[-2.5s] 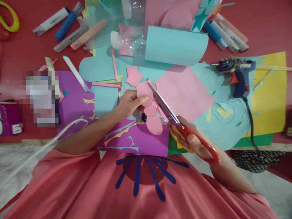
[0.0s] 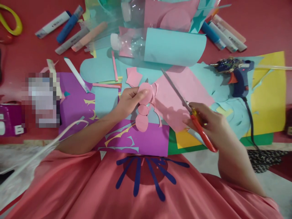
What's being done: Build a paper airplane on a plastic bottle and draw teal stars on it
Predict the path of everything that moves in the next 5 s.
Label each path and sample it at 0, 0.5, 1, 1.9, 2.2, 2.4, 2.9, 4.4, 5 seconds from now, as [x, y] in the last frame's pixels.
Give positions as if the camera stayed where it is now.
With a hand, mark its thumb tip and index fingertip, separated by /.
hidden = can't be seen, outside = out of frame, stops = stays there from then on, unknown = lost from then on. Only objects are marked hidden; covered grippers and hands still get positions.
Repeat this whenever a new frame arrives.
scissors with red and yellow handles: [192, 114] [191, 95] [192, 107] stops
pink paper propeller cutout: [144, 109] [143, 106] [148, 97] [150, 82] [149, 83] [149, 83] [149, 83] [151, 85] [151, 85]
blue hot glue gun: [239, 71] [239, 71] [239, 71] [239, 71] [237, 68] [250, 64] [222, 61] [191, 83] [191, 83]
left hand: [150, 90]/[135, 102] [153, 87]/[129, 100] [152, 80]/[147, 86] [151, 93]/[151, 71] [150, 93]/[152, 71] [151, 94]/[152, 71] [151, 95]/[152, 71] [154, 100]/[151, 71] [154, 100]/[150, 69]
right hand: [183, 120]/[182, 110] [193, 97]/[194, 88] [145, 108]/[153, 111] [243, 83]/[245, 80] [225, 90]/[233, 88] [238, 82]/[245, 83] [206, 94]/[207, 84] [172, 99]/[183, 100] [172, 97]/[182, 98]

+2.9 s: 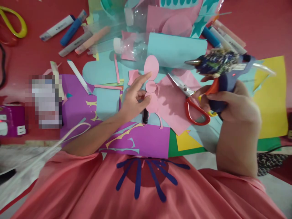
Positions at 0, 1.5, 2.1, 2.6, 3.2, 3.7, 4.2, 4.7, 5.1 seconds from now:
blue hot glue gun: [224, 70] [193, 89] [193, 89] [196, 87] [191, 89] [189, 92] [189, 91] [191, 89] [191, 89]
left hand: [153, 97]/[154, 74] [156, 102]/[153, 74] [156, 103]/[152, 73] [155, 102]/[150, 71] [156, 104]/[155, 75] [156, 104]/[154, 75] [153, 100]/[148, 70] [153, 100]/[150, 72] [155, 103]/[154, 75]
right hand: [207, 98]/[208, 88] [174, 102]/[184, 103] [174, 100]/[183, 101] [176, 99]/[185, 102] [174, 101]/[183, 102] [172, 103]/[183, 104] [174, 102]/[183, 103] [175, 101]/[184, 101] [175, 101]/[184, 101]

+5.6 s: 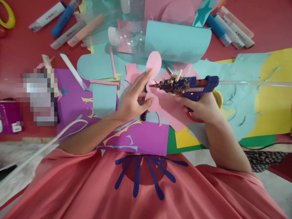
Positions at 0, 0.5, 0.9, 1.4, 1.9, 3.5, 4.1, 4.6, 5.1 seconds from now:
pink paper propeller cutout: [152, 85] [147, 81] [149, 83] [149, 83] [148, 81] [144, 79] [144, 81] [139, 81] [135, 85]
blue hot glue gun: [189, 86] [189, 86] [192, 84] [267, 76] [248, 82] stops
plastic bottle wrapped in teal paper: [162, 40] [162, 40] [162, 40] hidden hidden hidden hidden [184, 85] [172, 101]
left hand: [153, 100]/[154, 71] [151, 96]/[144, 63] [152, 98]/[147, 65] [151, 97]/[148, 66] [149, 94]/[147, 65] [146, 93]/[144, 62] [146, 94]/[147, 65] [135, 83]/[134, 55] [139, 76]/[148, 87]
right hand: [173, 99]/[183, 100] [174, 99]/[183, 100] [176, 97]/[184, 99] [267, 82]/[254, 83] unknown

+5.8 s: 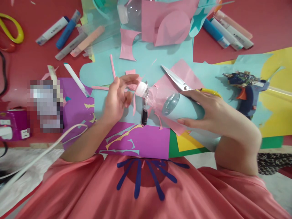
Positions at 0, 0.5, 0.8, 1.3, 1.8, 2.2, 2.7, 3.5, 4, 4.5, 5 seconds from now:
pink paper propeller cutout: [137, 88] [141, 81] [141, 82] [142, 81] [143, 80] [144, 79] [141, 81] [135, 91] [135, 92] [134, 92] [134, 97]
plastic bottle wrapped in teal paper: [173, 104] [173, 102] [173, 101] [173, 101] [174, 100] [174, 99] [172, 102] [169, 108] [169, 109] [168, 108] [166, 110]
left hand: [118, 77]/[139, 80] [125, 96]/[146, 79] [123, 95]/[142, 78] [120, 95]/[142, 82] [118, 92]/[141, 83] [119, 92]/[140, 83] [126, 93]/[144, 80] [133, 75]/[142, 86] [140, 77]/[144, 92] [140, 80]/[142, 92] [138, 85]/[137, 94]
right hand: [175, 118]/[175, 97] [175, 115]/[178, 95] [176, 115]/[178, 94] [175, 114]/[176, 97] [176, 113]/[178, 94] [176, 113]/[178, 93] [171, 116]/[174, 96] [168, 123]/[174, 103] [168, 123]/[173, 103] [168, 123]/[173, 103] [166, 125]/[171, 105]

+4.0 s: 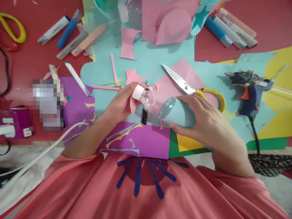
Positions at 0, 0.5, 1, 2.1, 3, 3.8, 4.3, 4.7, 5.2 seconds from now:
pink paper propeller cutout: [135, 91] [134, 92] [134, 96] [149, 71] [140, 91] [166, 136] [150, 135] [152, 133] [153, 135]
plastic bottle wrapped in teal paper: [169, 108] [169, 108] [166, 110] [178, 96] [174, 109] [158, 89] [151, 89] [154, 86] [154, 88]
black pen: [146, 105] [146, 105] [146, 105] [146, 105] [146, 105] [135, 99] [121, 88] stops
small pink paper piece: [133, 77] [133, 77] [133, 77] [133, 77] [133, 77] [131, 78] [120, 72] stops
left hand: [141, 76]/[144, 92] [140, 79]/[142, 91] [139, 85]/[137, 93] [144, 108]/[155, 88] [104, 73]/[120, 61] [136, 96]/[139, 98] [140, 94]/[142, 79] [143, 97]/[146, 79] [139, 92]/[141, 81]
right hand: [168, 123]/[173, 103] [167, 123]/[173, 103] [165, 125]/[171, 105] [177, 111]/[181, 92] [176, 122]/[179, 100] [180, 99]/[148, 100] [155, 106]/[155, 76] [158, 106]/[157, 74] [158, 108]/[157, 76]

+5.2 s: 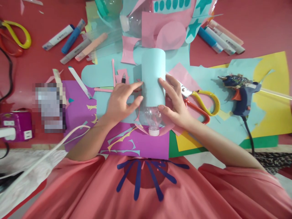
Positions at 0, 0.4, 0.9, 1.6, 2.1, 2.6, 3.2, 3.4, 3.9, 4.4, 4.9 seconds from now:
blue hot glue gun: [241, 88] [241, 88] [241, 88] [241, 88] [248, 86] [291, 32] [216, 35] [205, 44] [198, 49] [202, 49] [207, 52]
left hand: [140, 94]/[141, 84] [128, 74]/[120, 72] [116, 59]/[113, 47] [153, 108]/[161, 95] [156, 113]/[163, 95] stops
right hand: [158, 109]/[156, 80] [158, 109]/[157, 79] [158, 109]/[156, 80] [228, 90]/[227, 95] [230, 100]/[248, 101] [247, 77]/[253, 68] [192, 65]/[197, 67] [184, 71]/[194, 71] [182, 73]/[186, 78] [185, 74]/[192, 76] [189, 74]/[194, 80]

